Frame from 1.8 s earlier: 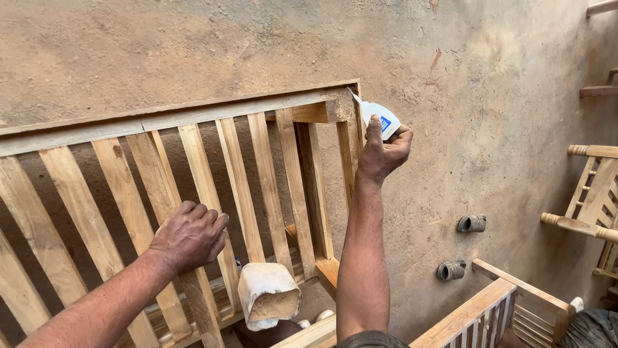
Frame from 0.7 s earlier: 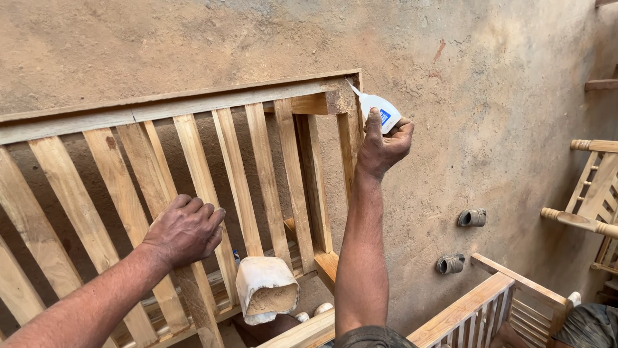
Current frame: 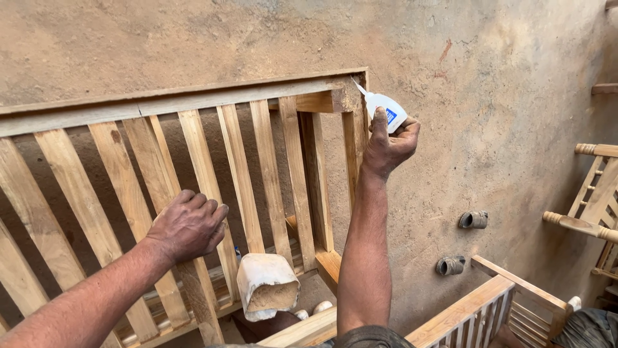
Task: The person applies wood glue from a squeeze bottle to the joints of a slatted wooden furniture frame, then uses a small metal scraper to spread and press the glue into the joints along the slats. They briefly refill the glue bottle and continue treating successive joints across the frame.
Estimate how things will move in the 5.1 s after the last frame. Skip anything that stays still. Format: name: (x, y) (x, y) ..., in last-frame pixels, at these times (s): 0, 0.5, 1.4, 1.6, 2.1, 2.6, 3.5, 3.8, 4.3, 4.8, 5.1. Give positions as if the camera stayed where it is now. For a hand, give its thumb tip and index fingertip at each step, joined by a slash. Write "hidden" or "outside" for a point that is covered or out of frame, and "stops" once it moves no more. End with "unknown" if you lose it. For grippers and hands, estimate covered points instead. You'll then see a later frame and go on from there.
white squeeze glue bottle with blue label: (385, 111) (382, 110) (380, 109) (382, 109) (381, 109) (378, 109) (371, 110) (369, 112) (372, 111) (379, 113) (385, 111)
right hand: (381, 107)/(395, 119) (378, 107)/(390, 118) (376, 105)/(389, 116) (378, 104)/(392, 115) (376, 106)/(389, 116) (372, 106)/(385, 116) (366, 106)/(380, 118) (364, 108)/(377, 118) (368, 107)/(380, 118) (376, 111)/(386, 122) (381, 108)/(393, 121)

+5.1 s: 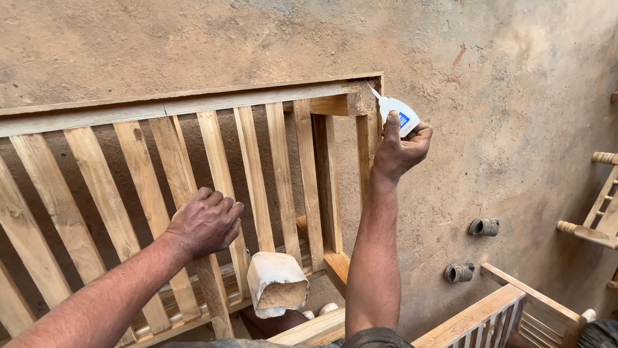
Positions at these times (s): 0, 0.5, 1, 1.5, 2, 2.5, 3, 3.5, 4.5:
white squeeze glue bottle with blue label: (399, 115) (400, 115) (400, 113) (401, 112) (401, 113) (402, 114) (403, 115) (403, 116) (378, 177)
right hand: (395, 112)/(406, 125) (397, 112)/(406, 126) (397, 110)/(406, 122) (398, 108)/(407, 122) (399, 109)/(408, 122) (401, 109)/(410, 120) (401, 112)/(409, 123) (401, 113)/(409, 125) (378, 186)/(384, 175)

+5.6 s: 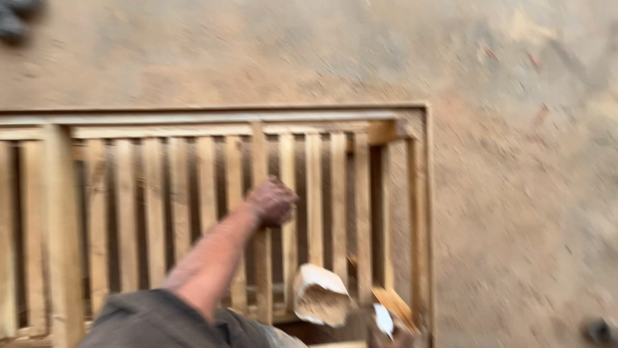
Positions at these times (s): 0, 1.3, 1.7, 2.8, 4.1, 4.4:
white squeeze glue bottle with blue label: (383, 319) (336, 286) outside outside (226, 331) (226, 332)
right hand: (381, 300)/(399, 302) (325, 286)/(355, 283) outside outside (253, 347)/outside outside

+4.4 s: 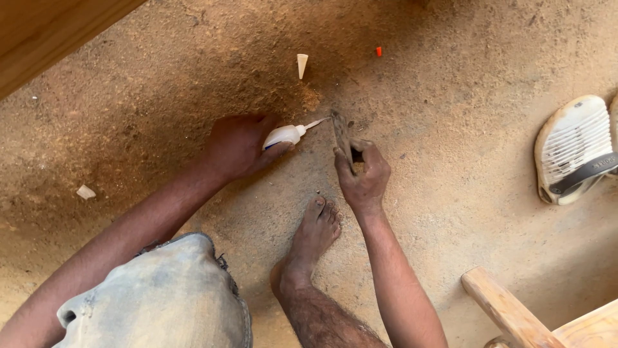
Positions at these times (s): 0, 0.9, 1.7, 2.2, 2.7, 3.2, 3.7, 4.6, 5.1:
white squeeze glue bottle with blue label: (281, 137) (290, 132) stops
small flat metal scraper: (342, 138) (352, 122) (348, 103) (346, 118) (389, 109) (279, 202) (279, 202) (337, 165) (353, 165)
left hand: (289, 147)/(280, 126) (300, 139)/(285, 120) stops
right hand: (342, 146)/(352, 148) (340, 137)/(352, 141) (343, 122)/(353, 135) (344, 132)/(352, 143) (369, 135)/(374, 134) (356, 178)/(361, 176) (281, 218)/(301, 192) (327, 197)/(368, 168) (348, 176)/(367, 175)

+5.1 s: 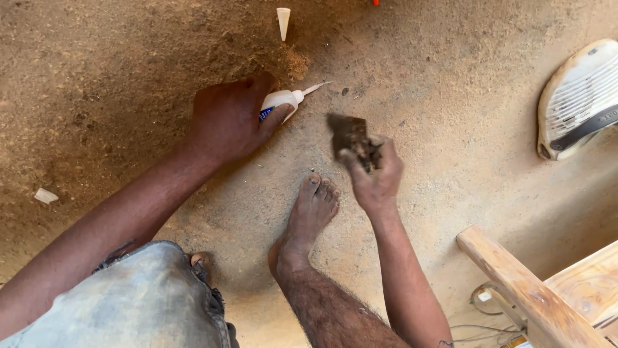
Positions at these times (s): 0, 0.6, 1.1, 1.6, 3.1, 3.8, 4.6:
white squeeze glue bottle with blue label: (279, 104) (284, 105) (283, 105) (287, 104) (275, 131) (236, 92) (285, 151)
small flat metal scraper: (350, 138) (347, 93) (338, 93) (329, 89) (363, 146) (368, 146) (368, 146)
left hand: (291, 111)/(269, 89) (295, 112)/(274, 92) (298, 115)/(274, 95) (299, 113)/(280, 96) (276, 144)/(269, 115) (244, 104)/(227, 87) (289, 172)/(282, 139)
right hand: (343, 148)/(363, 146) (338, 101)/(355, 94) (336, 99)/(346, 97) (331, 92)/(338, 93) (362, 145)/(383, 139) (304, 177)/(320, 149) (290, 176)/(294, 149)

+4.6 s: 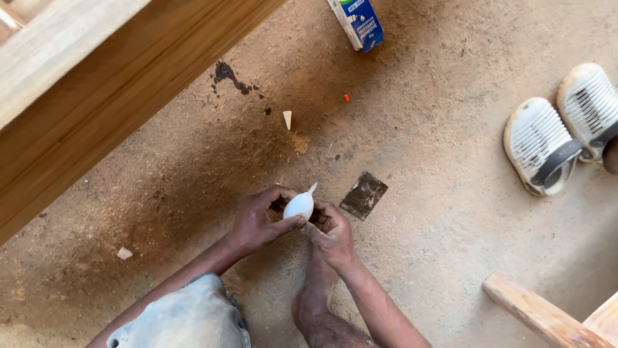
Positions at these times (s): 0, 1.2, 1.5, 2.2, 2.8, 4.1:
white squeeze glue bottle with blue label: (299, 207) (245, 174) (255, 171) outside hidden hidden
left hand: (303, 223)/(296, 198) (244, 191)/(237, 168) (251, 180)/(245, 149) unknown
right hand: (304, 226)/(307, 206) (360, 207)/(377, 205) unknown

